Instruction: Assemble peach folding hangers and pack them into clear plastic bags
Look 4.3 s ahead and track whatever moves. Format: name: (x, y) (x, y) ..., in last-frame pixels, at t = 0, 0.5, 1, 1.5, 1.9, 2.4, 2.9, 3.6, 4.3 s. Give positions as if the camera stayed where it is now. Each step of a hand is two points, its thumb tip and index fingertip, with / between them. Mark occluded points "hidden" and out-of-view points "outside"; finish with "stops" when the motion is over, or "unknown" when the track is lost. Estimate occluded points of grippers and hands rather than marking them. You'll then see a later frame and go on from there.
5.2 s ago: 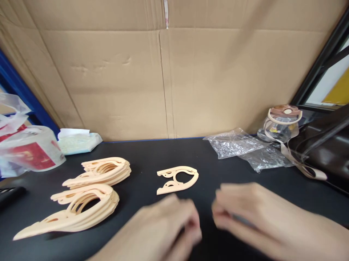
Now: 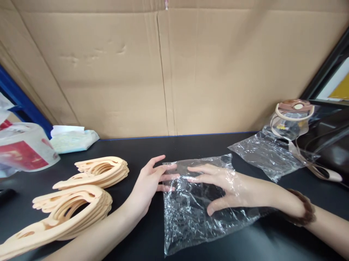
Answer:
clear plastic bag: (204, 207) (200, 206) (208, 207) (208, 206) (213, 215) (211, 221) (219, 223) (207, 221) (201, 228)
stack of peach folding hangers: (98, 172) (98, 172) (98, 172) (90, 175) (117, 164) (200, 149) stops
peach folding hanger: hidden hidden hidden hidden hidden hidden hidden (194, 147) (190, 169)
left hand: (169, 166)/(166, 157) (164, 166)/(163, 158) (170, 172)/(167, 160) (168, 173)/(168, 163) (171, 176)/(174, 168) (167, 178)/(175, 170) outside/(199, 183) (189, 202)/(193, 178) (183, 186)/(177, 153)
right hand: (210, 218)/(187, 181) (221, 159)/(225, 165) (168, 166)/(160, 133) (116, 183)/(110, 174) (139, 169)/(143, 164) (209, 158)/(210, 156) (205, 166)/(197, 137) (200, 154)/(196, 140) (202, 187)/(191, 150)

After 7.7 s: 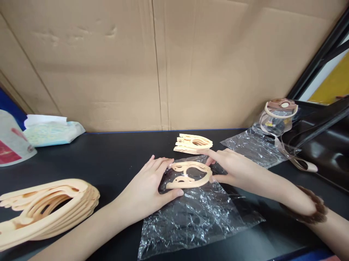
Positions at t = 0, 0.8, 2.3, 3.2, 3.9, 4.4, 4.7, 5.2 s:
peach folding hanger: (189, 175) (178, 176) (180, 175) stops
peach folding hanger: hidden hidden (213, 200) (181, 220) stops
peach folding hanger: hidden hidden hidden hidden hidden (198, 140) (231, 136) (237, 208)
left hand: (184, 191)/(176, 162) (183, 191)/(180, 165) (182, 183)/(181, 168) (181, 183)/(180, 168) (180, 182)/(180, 167) (178, 176)/(178, 165) stops
right hand: (210, 177)/(197, 154) (210, 150)/(203, 139) (232, 216)/(227, 190) (220, 220)/(228, 202) (210, 150)/(212, 138) (206, 147)/(206, 132) (242, 140)/(239, 129) (235, 171)/(238, 160)

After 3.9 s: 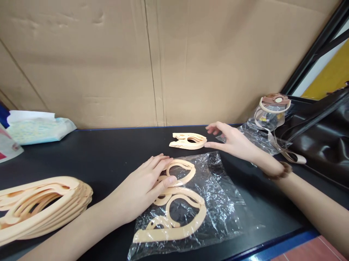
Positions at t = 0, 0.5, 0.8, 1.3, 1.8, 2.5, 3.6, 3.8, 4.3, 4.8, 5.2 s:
clear plastic bag: (191, 204) (190, 205) (189, 204) (189, 204) (189, 204) hidden (191, 202) (191, 202) (187, 202) (186, 202) (184, 200)
peach folding hanger: hidden (193, 135) (224, 131) (230, 200) (233, 205) (216, 171) (191, 167) (185, 168) (173, 169) stops
left hand: (175, 177)/(175, 162) (172, 171)/(172, 161) stops
right hand: (204, 146)/(207, 133) (200, 142)/(201, 127) (235, 134)/(233, 124) (229, 165)/(232, 154) (236, 205)/(236, 184) (230, 185)/(224, 170) (204, 179)/(210, 164) (207, 175)/(209, 165) (191, 173)/(201, 160) (193, 179)/(196, 163) (212, 153)/(205, 143)

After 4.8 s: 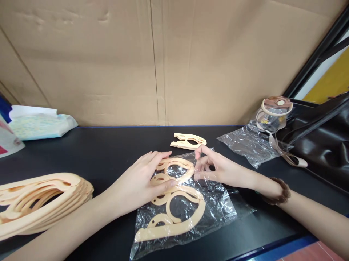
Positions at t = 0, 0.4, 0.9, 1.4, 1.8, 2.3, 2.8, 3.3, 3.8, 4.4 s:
clear plastic bag: (187, 202) (185, 200) (188, 202) (186, 195) (183, 188) (184, 187) (182, 188) (183, 191) (177, 195) (178, 197)
peach folding hanger: (174, 173) (173, 173) (175, 173) (175, 171) (173, 167) (174, 167) (174, 166) (175, 167) (171, 168) (170, 169)
peach folding hanger: hidden hidden hidden (194, 141) (227, 141) (218, 177) (211, 189) (186, 201) (163, 205) (162, 207)
left hand: (176, 181)/(171, 155) (177, 183)/(172, 156) (178, 185)/(177, 156) (175, 177)/(175, 153) (170, 166)/(172, 151) (171, 170)/(173, 152) (173, 170)/(175, 154) (175, 174)/(177, 157) (177, 178)/(174, 157) (172, 170)/(173, 159)
right hand: (194, 179)/(198, 163) (213, 154)/(207, 143) (196, 147)/(199, 123) (200, 143)/(205, 124) (237, 143)/(229, 126) (233, 188)/(222, 169) (230, 197)/(215, 174) (211, 202)/(189, 171) (192, 206)/(179, 162) (205, 149)/(198, 145)

